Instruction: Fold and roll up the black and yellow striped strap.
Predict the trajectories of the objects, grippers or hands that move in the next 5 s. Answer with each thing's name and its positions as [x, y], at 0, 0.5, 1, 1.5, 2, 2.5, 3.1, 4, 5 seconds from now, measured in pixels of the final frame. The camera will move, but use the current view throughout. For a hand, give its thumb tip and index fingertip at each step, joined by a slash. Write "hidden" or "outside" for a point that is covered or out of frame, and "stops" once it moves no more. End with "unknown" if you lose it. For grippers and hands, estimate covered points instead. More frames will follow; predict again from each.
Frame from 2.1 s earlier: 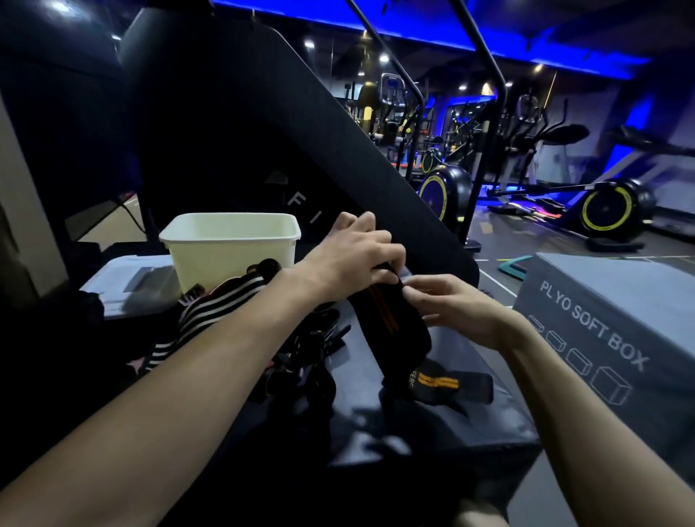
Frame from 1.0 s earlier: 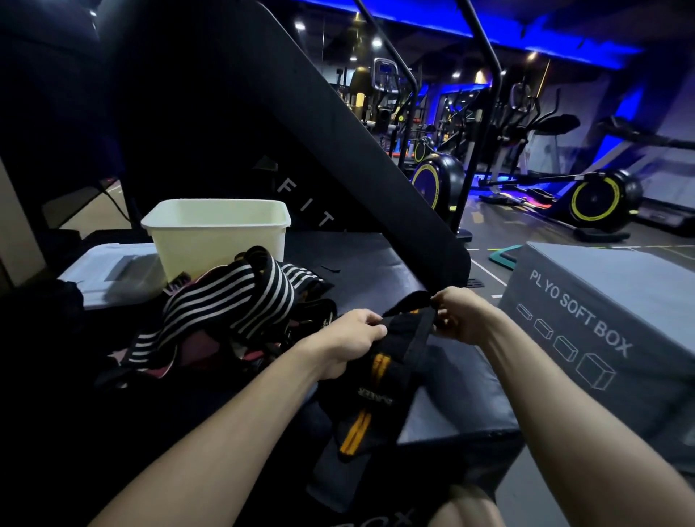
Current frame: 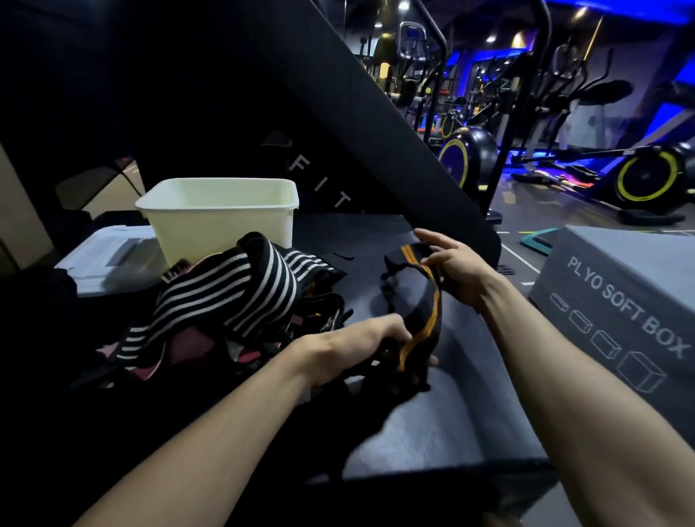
black strap with yellow stripes: [424, 304] [393, 311] [385, 328] [406, 343] [398, 369] [393, 365] [392, 388] stops
black strap with yellow stripes: hidden [317, 308] [317, 308] [317, 308] [317, 308] [317, 308] [299, 286] [272, 254] [349, 153]
bundle of black and white striped straps: [228, 299] [228, 299] [228, 299] [228, 299] [228, 299] [228, 299] [213, 308] [246, 316] [234, 293]
left hand: [412, 334]/[431, 366] [397, 332]/[415, 365] [386, 302]/[411, 332] [400, 309]/[424, 348] [406, 384]/[362, 406] [404, 418]/[410, 385] [125, 300]/[137, 284] [230, 314]/[239, 278] [207, 283]/[218, 270]
right hand: [425, 269]/[411, 237] [413, 259]/[400, 230] [396, 261]/[415, 287] [423, 354]/[423, 360] [422, 387]/[430, 393] [411, 416]/[416, 392] [219, 285]/[223, 236] [267, 243]/[262, 238] [371, 53]/[360, 59]

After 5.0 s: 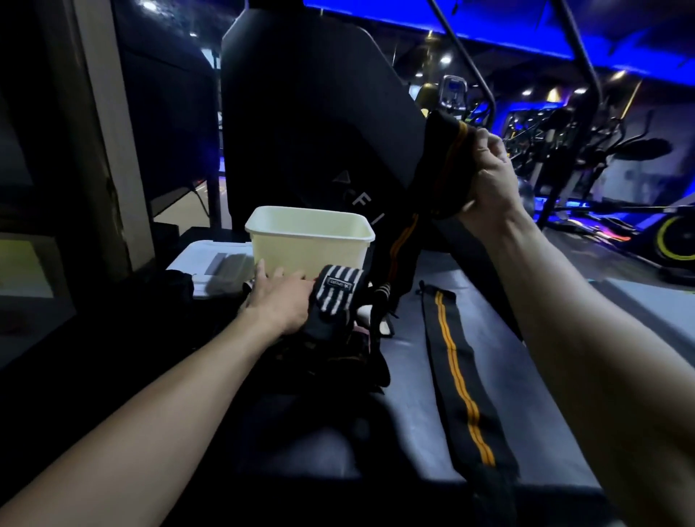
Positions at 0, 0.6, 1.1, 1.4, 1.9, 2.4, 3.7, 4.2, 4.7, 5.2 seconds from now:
black strap with yellow stripes: [429, 201] [452, 224] [519, 237] [508, 249] [468, 247] [470, 287] [433, 352] [431, 342] [469, 334] [440, 374]
bundle of black and white striped straps: [326, 310] [289, 325] [283, 321] [288, 316] stops
left hand: [310, 299]/[314, 288] [392, 341]/[396, 322] [361, 318]/[355, 311] [404, 320]/[394, 302] [470, 281]/[465, 254] [487, 347]/[482, 342] [436, 383]/[443, 379] [473, 388]/[466, 395] [477, 381]/[487, 392] [478, 427]/[472, 433]
right hand: [476, 135]/[468, 139] [506, 184]/[500, 189] [599, 220]/[593, 220] [576, 205]/[554, 211] [515, 199]/[526, 217] [544, 214]/[533, 207] [474, 348]/[461, 316] [462, 320]/[461, 316] [486, 266]/[490, 245] [457, 297]/[458, 306]

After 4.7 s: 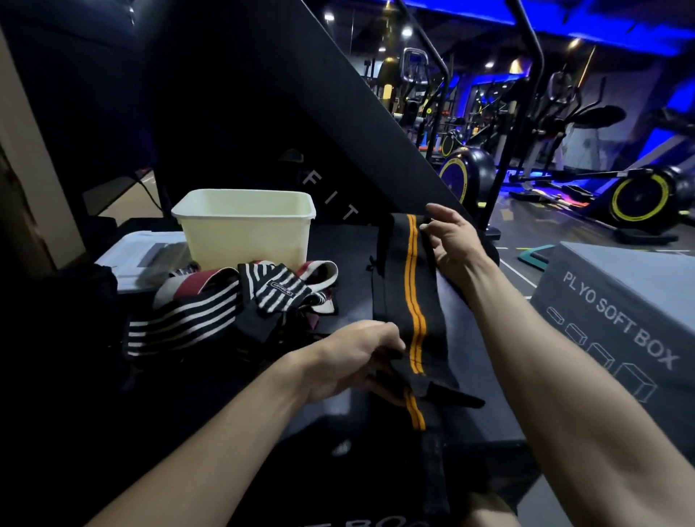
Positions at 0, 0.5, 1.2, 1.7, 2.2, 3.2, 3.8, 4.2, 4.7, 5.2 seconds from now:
black strap with yellow stripes: [414, 304] [391, 342] [396, 352] [401, 346] [403, 353] [402, 346] [407, 371] stops
left hand: [400, 348]/[407, 358] [406, 394]/[397, 401] [408, 372]/[386, 385] [404, 382]/[370, 375] [404, 379]/[372, 371] [406, 396]/[399, 365] [421, 446]/[420, 436] [421, 441]/[426, 434] [419, 439]/[425, 423] [423, 439]/[420, 431]
right hand: [423, 234]/[425, 212] [400, 268]/[402, 277] [415, 292]/[416, 295] [404, 249]/[408, 256] [395, 271]/[388, 260] [423, 352]/[423, 354] [440, 448]/[436, 435] [441, 440]/[432, 439] [430, 452]/[434, 460] [427, 444]/[429, 451]

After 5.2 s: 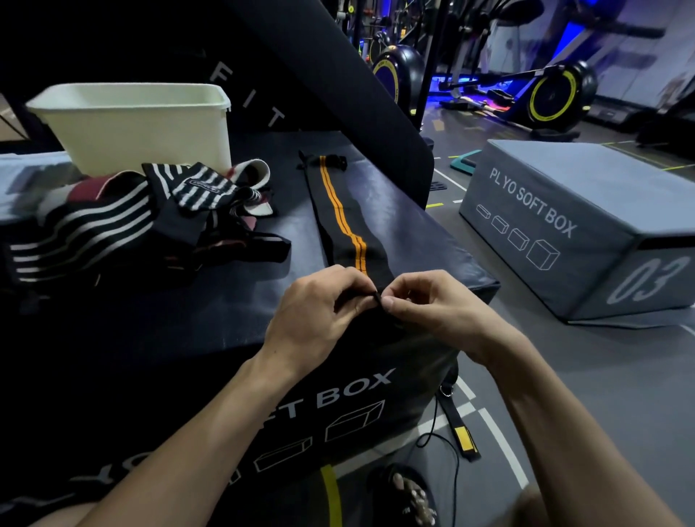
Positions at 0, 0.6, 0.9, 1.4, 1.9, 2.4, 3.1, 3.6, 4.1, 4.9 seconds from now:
left hand: [376, 298]/[373, 293] [365, 288]/[357, 267] [367, 294]/[366, 282] [353, 303]/[364, 291] [377, 308]/[373, 301] [355, 289]/[360, 280] [365, 290]/[358, 259] [356, 274]/[356, 263] [364, 284]/[357, 278] [368, 299]/[368, 286]
right hand: [380, 303]/[383, 309] [393, 262]/[396, 261] [389, 265]/[392, 263] [403, 261]/[406, 267] [415, 229]/[413, 238] [387, 274]/[381, 272] [386, 272]/[375, 275] [376, 283]/[368, 272] [380, 283]/[376, 275] [385, 296]/[381, 283]

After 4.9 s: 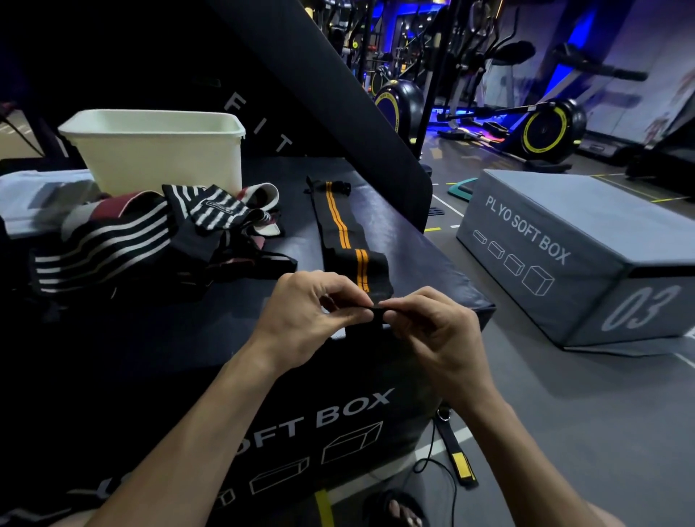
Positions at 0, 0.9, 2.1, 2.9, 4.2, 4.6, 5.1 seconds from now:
left hand: [372, 317]/[372, 305] [365, 349]/[363, 347] [360, 342]/[366, 333] [358, 343]/[355, 335] [362, 325]/[365, 321] [361, 309]/[357, 313] [364, 314]/[358, 318]
right hand: [387, 315]/[384, 303] [380, 349]/[379, 350] [377, 336]/[377, 344] [378, 332]/[381, 336] [381, 328]/[384, 331] [375, 311]/[388, 323] [374, 332]/[373, 313]

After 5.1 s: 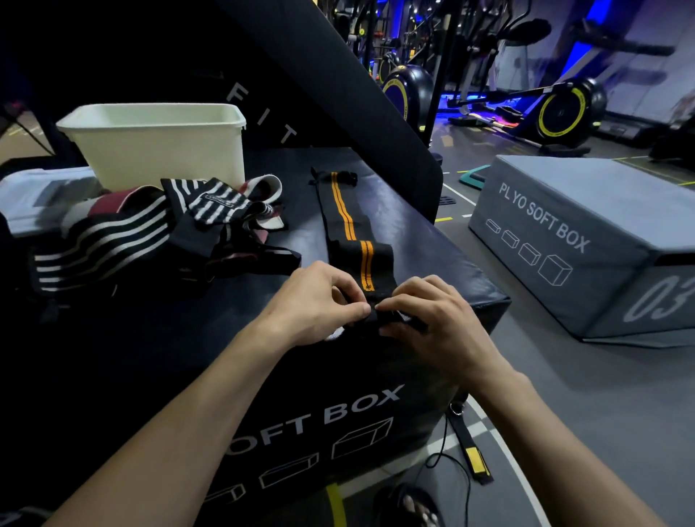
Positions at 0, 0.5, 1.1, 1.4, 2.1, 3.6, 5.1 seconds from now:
left hand: [370, 309]/[363, 313] [347, 219]/[321, 234] [340, 214]/[321, 207] [356, 208]/[355, 204] [378, 288]/[383, 267] [363, 276]/[363, 251] [361, 288]/[375, 276]
right hand: [381, 328]/[379, 307] [384, 312]/[381, 304] [384, 302]/[378, 302] [385, 299]/[379, 298] [382, 313]/[377, 307] [371, 299]/[372, 310] [361, 313]/[365, 299]

